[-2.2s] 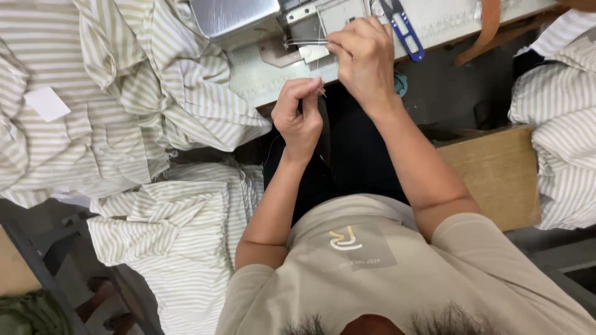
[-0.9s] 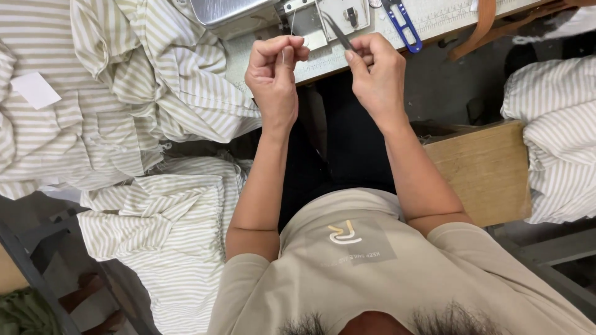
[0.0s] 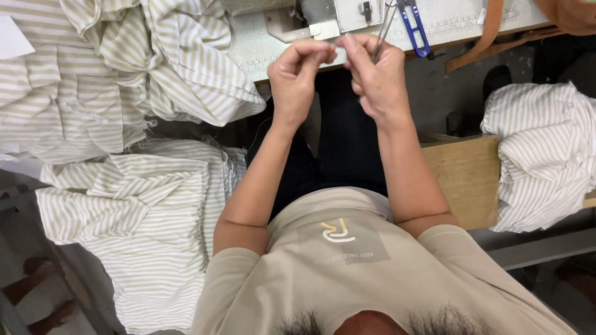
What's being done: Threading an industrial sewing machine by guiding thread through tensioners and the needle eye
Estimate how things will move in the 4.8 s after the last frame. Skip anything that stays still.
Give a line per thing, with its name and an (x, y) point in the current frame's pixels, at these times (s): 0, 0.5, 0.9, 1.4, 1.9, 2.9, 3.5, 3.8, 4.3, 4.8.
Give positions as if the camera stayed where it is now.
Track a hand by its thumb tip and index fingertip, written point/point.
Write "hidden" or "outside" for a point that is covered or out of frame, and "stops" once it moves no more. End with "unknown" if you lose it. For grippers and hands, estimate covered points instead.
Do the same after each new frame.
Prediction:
metal tweezers: (382, 35) (380, 57) (374, 95) (362, 97) (363, 64) (372, 33) (388, 22) (344, 73) (346, 69) outside
thin white sewing thread: (333, 44) (344, 42) (356, 86) (339, 82) (324, 59) (323, 27) (328, 18) (329, 22) (330, 16) hidden
left hand: (323, 49)/(330, 51) (327, 68)/(337, 49) (346, 81)/(352, 59) (335, 78)/(326, 53) (323, 52)/(303, 42) (297, 26)/(307, 15) (318, 24)/(321, 21) (321, 26)/(327, 25) (325, 24)/(333, 22) (282, 23)/(282, 28)
right hand: (347, 40)/(337, 47) (355, 48)/(344, 44) (375, 87)/(359, 86) (341, 82)/(335, 54) (325, 59)/(316, 33) (336, 26)/(333, 38) (373, 38)/(364, 15) (336, 77)/(325, 72) (340, 71)/(328, 70) outside/(382, 1)

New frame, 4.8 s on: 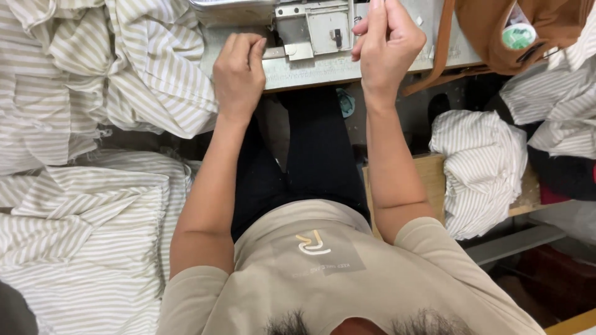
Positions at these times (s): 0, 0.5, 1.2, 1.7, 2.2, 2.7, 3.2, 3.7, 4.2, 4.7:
metal tweezers: (371, 19) hidden hidden (354, 8) (353, 13) (355, 15) (355, 3) outside outside outside
right hand: (379, 1)/(360, 32) outside/(347, 3) outside outside outside outside/(346, 4) outside outside outside outside

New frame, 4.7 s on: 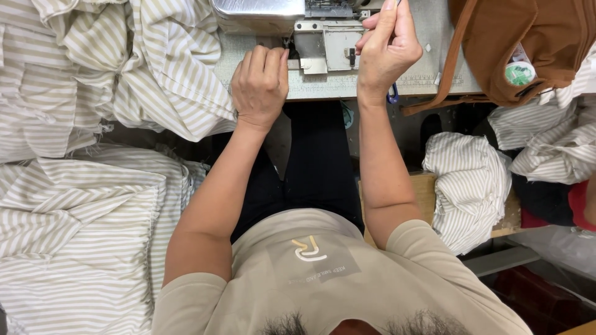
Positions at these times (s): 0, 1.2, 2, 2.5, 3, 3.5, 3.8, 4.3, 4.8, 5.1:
metal tweezers: (397, 4) (393, 0) (397, 1) (405, 27) (379, 19) (391, 30) (382, 21) (383, 16) (379, 25) (377, 25)
left hand: (282, 49)/(279, 56) (283, 49)/(280, 56) (283, 50)/(280, 56) (357, 23)/(363, 19) (353, 5)/(352, 8) outside outside outside outside outside/(373, 2)
right hand: (393, 3)/(371, 7) (389, 2)/outside (389, 10)/outside (397, 41)/(388, 31) (375, 25)/(360, 37) (387, 36)/(375, 30) (377, 30)/(366, 28) (380, 25)/(371, 14) (375, 35)/(365, 29) (374, 37)/(364, 28)

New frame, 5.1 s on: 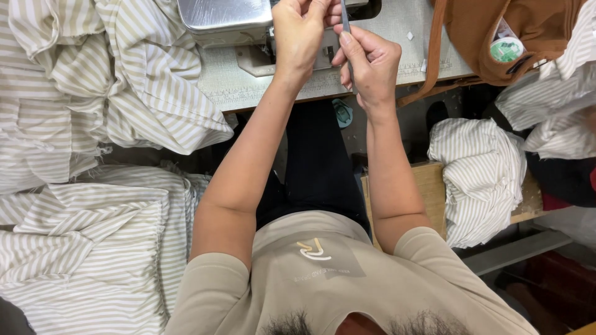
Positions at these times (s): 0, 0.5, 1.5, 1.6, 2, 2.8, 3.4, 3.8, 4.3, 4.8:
metal tweezers: (346, 23) (366, 3) outside outside outside outside outside outside (333, 1) (333, 4)
left hand: outside/(338, 0) (316, 32)/(322, 38) (286, 51)/(290, 53) stops
right hand: (343, 35)/(334, 27) (360, 1)/(344, 24) outside outside outside outside outside (334, 8)/(325, 7) (330, 16)/(319, 21) (332, 18)/(331, 7)

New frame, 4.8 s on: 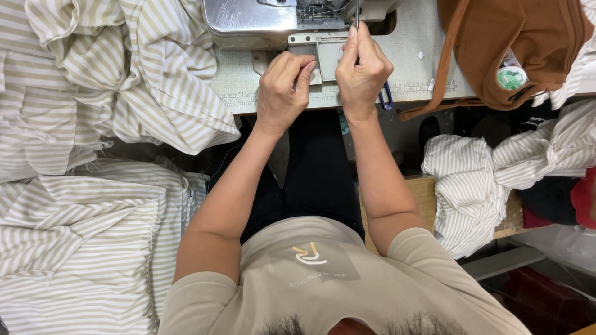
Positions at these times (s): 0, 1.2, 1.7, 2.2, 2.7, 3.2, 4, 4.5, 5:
metal tweezers: (358, 18) (364, 17) (358, 20) (357, 19) (360, 16) (361, 21) (349, 30) (336, 34) (332, 34)
right hand: (355, 31)/(355, 20) (360, 26)/(350, 27) (354, 31)/(345, 32) (355, 32)/(344, 35) (357, 27)/(348, 26) (357, 31)/(347, 41) (348, 44)/(339, 65) (333, 45)/(320, 62) (330, 44)/(318, 61)

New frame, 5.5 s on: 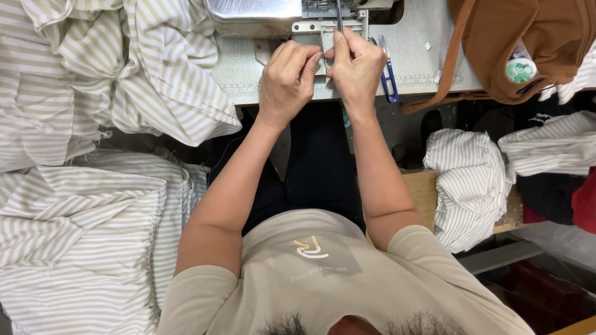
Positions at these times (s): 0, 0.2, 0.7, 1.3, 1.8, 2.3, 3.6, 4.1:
right hand: (338, 31)/(325, 41) (344, 32)/(335, 34) (343, 31)/(338, 37) (343, 32)/(336, 41) (341, 31)/(334, 35) (341, 33)/(335, 32) (341, 37)/(336, 51) (336, 34)/(333, 59)

